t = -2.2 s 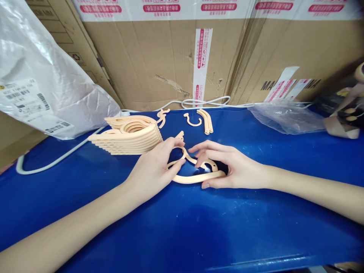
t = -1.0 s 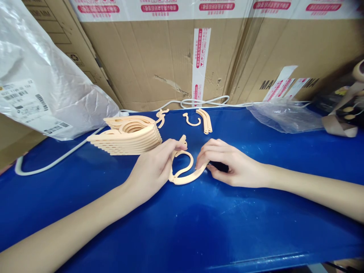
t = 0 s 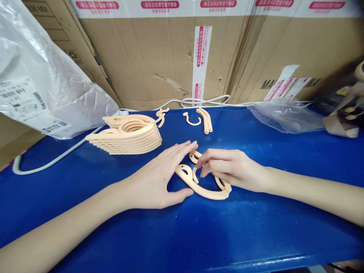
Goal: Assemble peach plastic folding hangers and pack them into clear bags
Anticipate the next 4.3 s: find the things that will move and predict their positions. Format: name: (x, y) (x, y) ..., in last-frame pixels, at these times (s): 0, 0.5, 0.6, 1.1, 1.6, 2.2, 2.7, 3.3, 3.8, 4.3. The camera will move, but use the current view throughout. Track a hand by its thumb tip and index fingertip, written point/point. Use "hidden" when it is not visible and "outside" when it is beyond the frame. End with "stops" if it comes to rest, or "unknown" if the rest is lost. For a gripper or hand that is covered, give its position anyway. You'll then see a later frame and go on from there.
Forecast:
peach folding hanger: (205, 179) (198, 182) (196, 173) (196, 161) stops
left hand: (188, 186)/(198, 145) (191, 202)/(191, 165) (191, 191)/(188, 157) (195, 185)/(190, 140) (195, 186)/(191, 136) (195, 183)/(192, 136) (192, 178)/(192, 135) (192, 178)/(191, 136) (192, 179)/(187, 146) (200, 188)/(194, 140)
right hand: (211, 169)/(203, 180) (210, 148)/(210, 154) (205, 152)/(215, 163) (207, 148)/(214, 162) (207, 155)/(210, 164) (206, 156)/(207, 164) (205, 155)/(209, 164) (204, 155)/(209, 164) (204, 158)/(207, 168) (205, 153)/(205, 164)

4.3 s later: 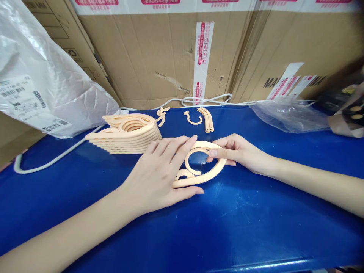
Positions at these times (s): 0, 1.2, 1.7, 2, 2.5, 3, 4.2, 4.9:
peach folding hanger: (199, 164) (200, 166) (200, 166) (200, 166) (176, 126) (122, 120) (125, 123) (123, 123)
left hand: (202, 189)/(195, 139) (197, 184)/(196, 138) (200, 188)/(195, 138) (199, 187)/(195, 138) (179, 157)/(177, 98) (119, 129)/(115, 102) (125, 132)/(124, 106) (109, 115)/(104, 110)
right hand: (207, 154)/(206, 164) (209, 160)/(211, 166) (208, 160)/(209, 166) (209, 160)/(210, 167) (217, 132)/(207, 152) (204, 167)/(195, 159) stops

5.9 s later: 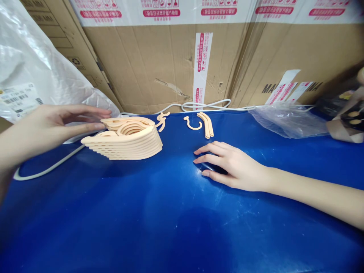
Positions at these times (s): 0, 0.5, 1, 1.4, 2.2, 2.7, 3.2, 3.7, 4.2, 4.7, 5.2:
pair of small peach hanger clips: (162, 121) (162, 121) (162, 121) (162, 121) (160, 122) (174, 125) (172, 125) (173, 127) (172, 124) (173, 125) (177, 129)
right hand: (204, 174)/(195, 166) (204, 174)/(196, 166) (204, 174)/(195, 166) (210, 155)/(204, 153) (169, 118)/(154, 119) (180, 122)/(173, 128) (183, 114)/(175, 116) (179, 121)/(178, 121) (172, 115)/(172, 115) (175, 117)/(171, 120) (192, 113)/(198, 108)

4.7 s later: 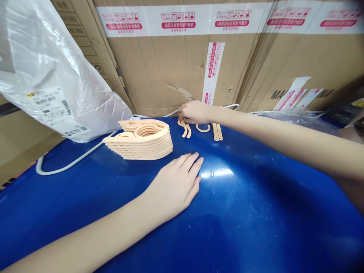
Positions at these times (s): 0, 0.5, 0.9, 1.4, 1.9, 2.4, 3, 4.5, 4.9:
peach hanger hook: (202, 129) (202, 129) (210, 134) (224, 185) (230, 192) (228, 193) (216, 187) (198, 150) (198, 150)
peach hanger arm: (216, 132) (216, 132) (220, 135) (222, 170) (219, 164) (217, 171) (227, 184) (222, 185) (222, 185)
peach hanger arm: (220, 132) (220, 132) (225, 135) (224, 166) (221, 159) (217, 165) (227, 177) (220, 178) (221, 177)
pair of small peach hanger clips: (185, 127) (189, 132) (189, 132) (189, 132) (189, 132) (189, 132) (189, 132) hidden (219, 149)
left hand: (199, 176)/(203, 160) (200, 177)/(203, 160) (200, 177)/(203, 161) (207, 187)/(216, 181) (208, 196)/(217, 201) (216, 202)/(217, 202) (210, 180)/(214, 183) (206, 178)/(206, 169) (212, 184)/(211, 162)
right hand: (185, 120)/(181, 123) (202, 117)/(208, 112) (214, 133)/(215, 125) (222, 175)/(214, 160) (218, 168)/(210, 157) (220, 176)/(209, 164) (223, 192)/(213, 171) unknown

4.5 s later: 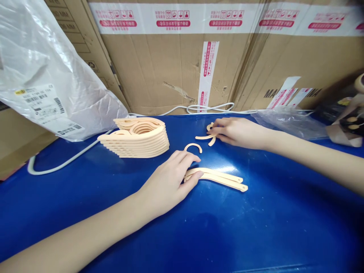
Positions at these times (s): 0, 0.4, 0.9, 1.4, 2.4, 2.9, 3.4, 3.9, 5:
pair of small peach hanger clips: hidden (214, 146) (215, 145) (219, 137) (217, 144) (218, 144) (218, 144) (216, 143) hidden
left hand: (201, 173)/(202, 165) (207, 179)/(206, 158) (205, 183)/(202, 173) (207, 182)/(206, 169) (206, 182)/(205, 168) (206, 182)/(204, 167) (205, 182)/(204, 168) (205, 181)/(204, 168) (205, 179)/(204, 170)

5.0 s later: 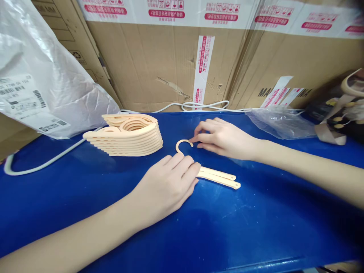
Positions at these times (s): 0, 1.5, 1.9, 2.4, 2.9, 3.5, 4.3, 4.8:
peach hanger hook: (181, 144) (181, 144) (184, 150) (195, 138) (197, 139) (200, 139) (203, 135) (202, 136)
peach hanger arm: (212, 177) (215, 181) (219, 180) (223, 181) (247, 200) (217, 180) (180, 164) (186, 161)
left hand: (198, 178)/(198, 169) (207, 192)/(203, 177) (204, 192)/(204, 177) (204, 189)/(211, 179) (204, 178)/(208, 169) (200, 158)/(195, 166) (187, 164)/(188, 160) (190, 163)/(194, 161)
right hand: (199, 146)/(191, 144) (196, 148)/(200, 147) (185, 152)/(195, 155) (196, 139)/(201, 145) (199, 141)/(202, 147) (200, 140)/(204, 146) (201, 141)/(203, 136) (201, 141)/(196, 131)

